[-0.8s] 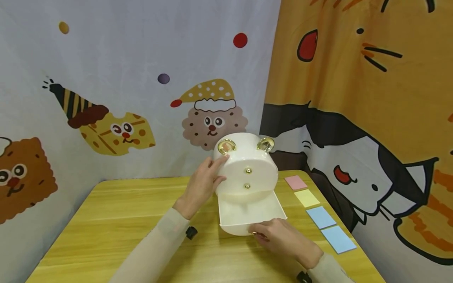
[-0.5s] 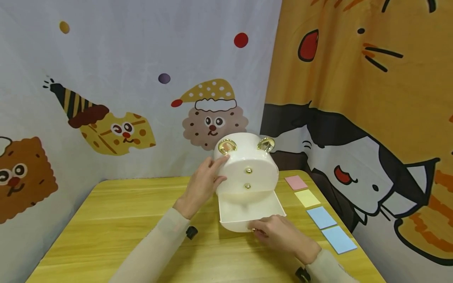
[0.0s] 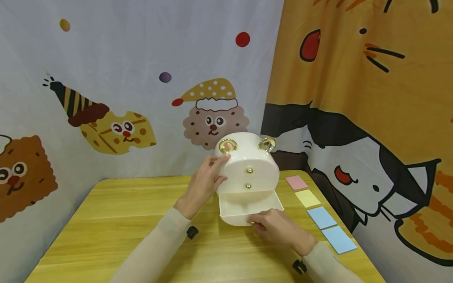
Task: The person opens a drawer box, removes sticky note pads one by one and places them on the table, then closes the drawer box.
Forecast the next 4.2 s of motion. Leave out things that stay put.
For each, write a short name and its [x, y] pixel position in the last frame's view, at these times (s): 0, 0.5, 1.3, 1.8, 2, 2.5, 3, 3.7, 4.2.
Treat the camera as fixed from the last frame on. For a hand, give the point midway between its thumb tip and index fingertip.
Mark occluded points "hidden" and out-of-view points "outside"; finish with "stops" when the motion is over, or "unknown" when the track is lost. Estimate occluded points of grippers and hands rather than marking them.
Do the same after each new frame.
white plastic drawer with gold knob: [250, 210] [248, 206] [246, 202] [245, 200] stops
right hand: [253, 226] [251, 220] [250, 211] [249, 208] [249, 207] [248, 205] stops

